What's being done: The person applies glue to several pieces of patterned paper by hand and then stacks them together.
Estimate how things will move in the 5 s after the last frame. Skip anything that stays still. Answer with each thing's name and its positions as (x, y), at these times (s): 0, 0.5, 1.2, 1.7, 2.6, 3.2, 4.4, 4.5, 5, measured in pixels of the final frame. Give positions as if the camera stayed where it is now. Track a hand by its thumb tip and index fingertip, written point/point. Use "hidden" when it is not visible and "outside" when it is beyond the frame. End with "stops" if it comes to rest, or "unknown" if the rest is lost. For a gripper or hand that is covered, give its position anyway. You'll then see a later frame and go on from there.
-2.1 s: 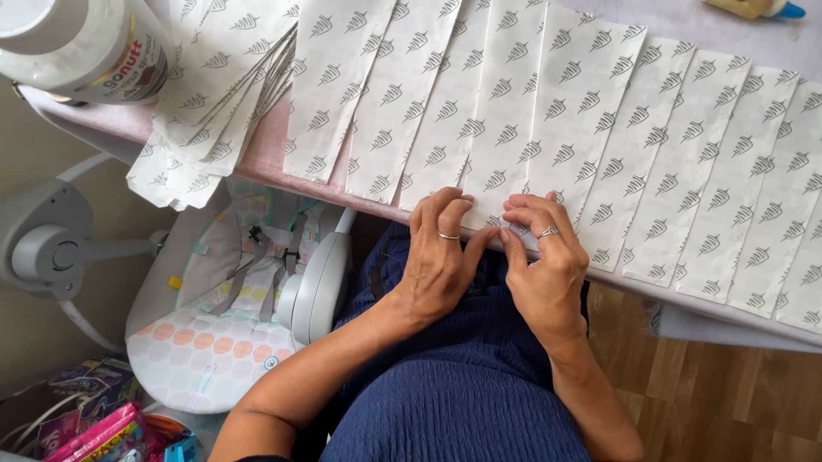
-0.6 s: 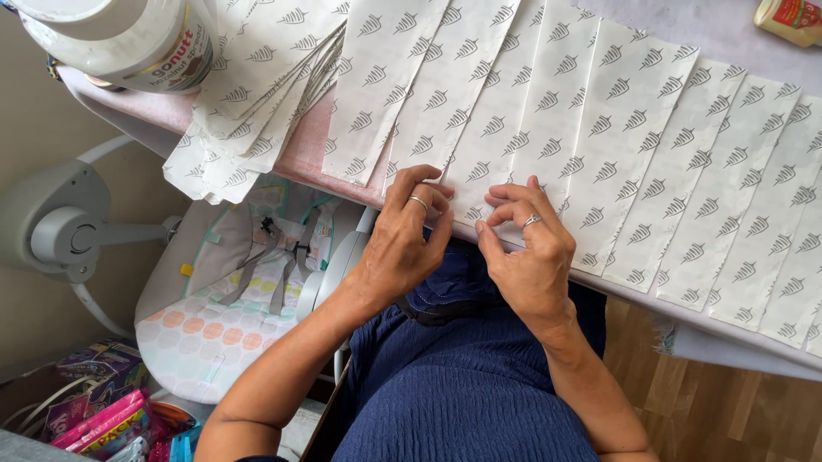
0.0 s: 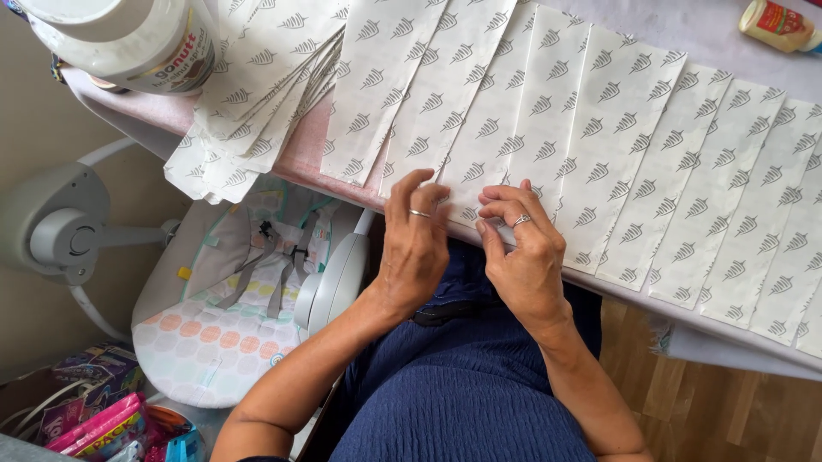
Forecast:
left hand: (446, 203)/(443, 193) (435, 200)/(443, 190) (420, 219)/(428, 216) (381, 205)/(385, 193) (385, 196)/(373, 183) (406, 193)/(380, 176) (325, 180)/(321, 142) (322, 181)/(320, 143) (317, 181)/(318, 179)
right hand: (477, 216)/(483, 216) (468, 215)/(479, 209) (473, 210)/(468, 202) (406, 216)/(415, 201) (411, 204)/(423, 202) (414, 206)/(424, 199) (353, 193)/(351, 170) (340, 192)/(342, 168) (343, 191)/(348, 187)

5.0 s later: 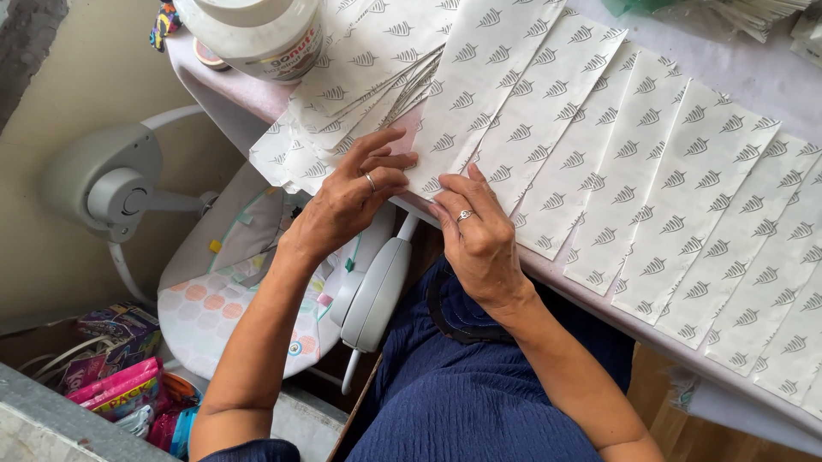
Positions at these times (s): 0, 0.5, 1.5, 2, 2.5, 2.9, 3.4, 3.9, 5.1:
left hand: (405, 186)/(409, 184) (406, 175)/(399, 179) (419, 173)/(396, 148) (390, 162)/(387, 145) (398, 163)/(394, 136) (420, 181)/(436, 165) (490, 306)/(498, 270) (487, 296)/(479, 289) (557, 177)/(506, 182)
right hand: (430, 200)/(436, 197) (434, 188)/(441, 197) (442, 194)/(444, 183) (439, 192)/(444, 184) (440, 192)/(447, 183) (465, 206)/(463, 189) (509, 296)/(505, 277) (502, 296)/(506, 289) outside

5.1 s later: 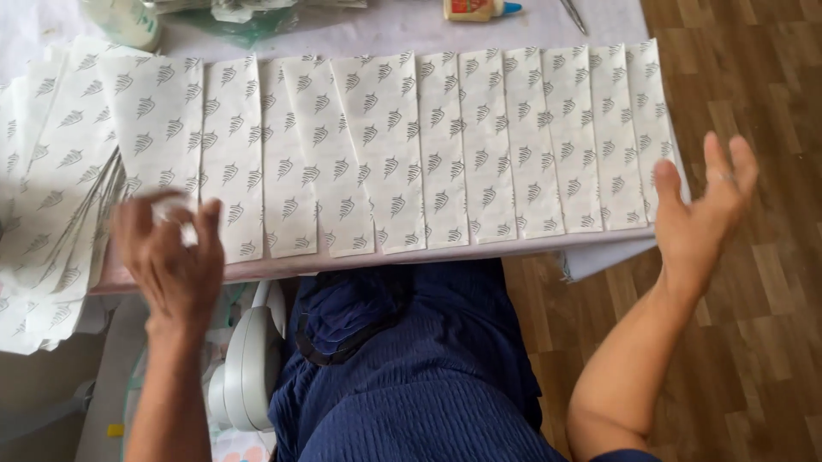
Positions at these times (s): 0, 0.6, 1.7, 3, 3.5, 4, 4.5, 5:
set of patterned paper bags: (392, 151) (388, 151) (388, 146) (359, 143) (423, 169) (440, 174) (430, 177) (425, 183)
left hand: (211, 202)/(197, 227) (327, 193)/(270, 145) (363, 155)/(331, 134) (374, 179)/(356, 133) (340, 209)/(295, 152) (361, 203)/(327, 150) (362, 202)/(328, 151) (370, 208)/(331, 147)
right hand: (665, 165)/(711, 139) (529, 160)/(568, 132) (395, 192)/(409, 87) (414, 187)/(444, 159) (498, 158)/(513, 153) (552, 182)/(540, 139) (577, 162)/(586, 148) (595, 176)/(569, 148)

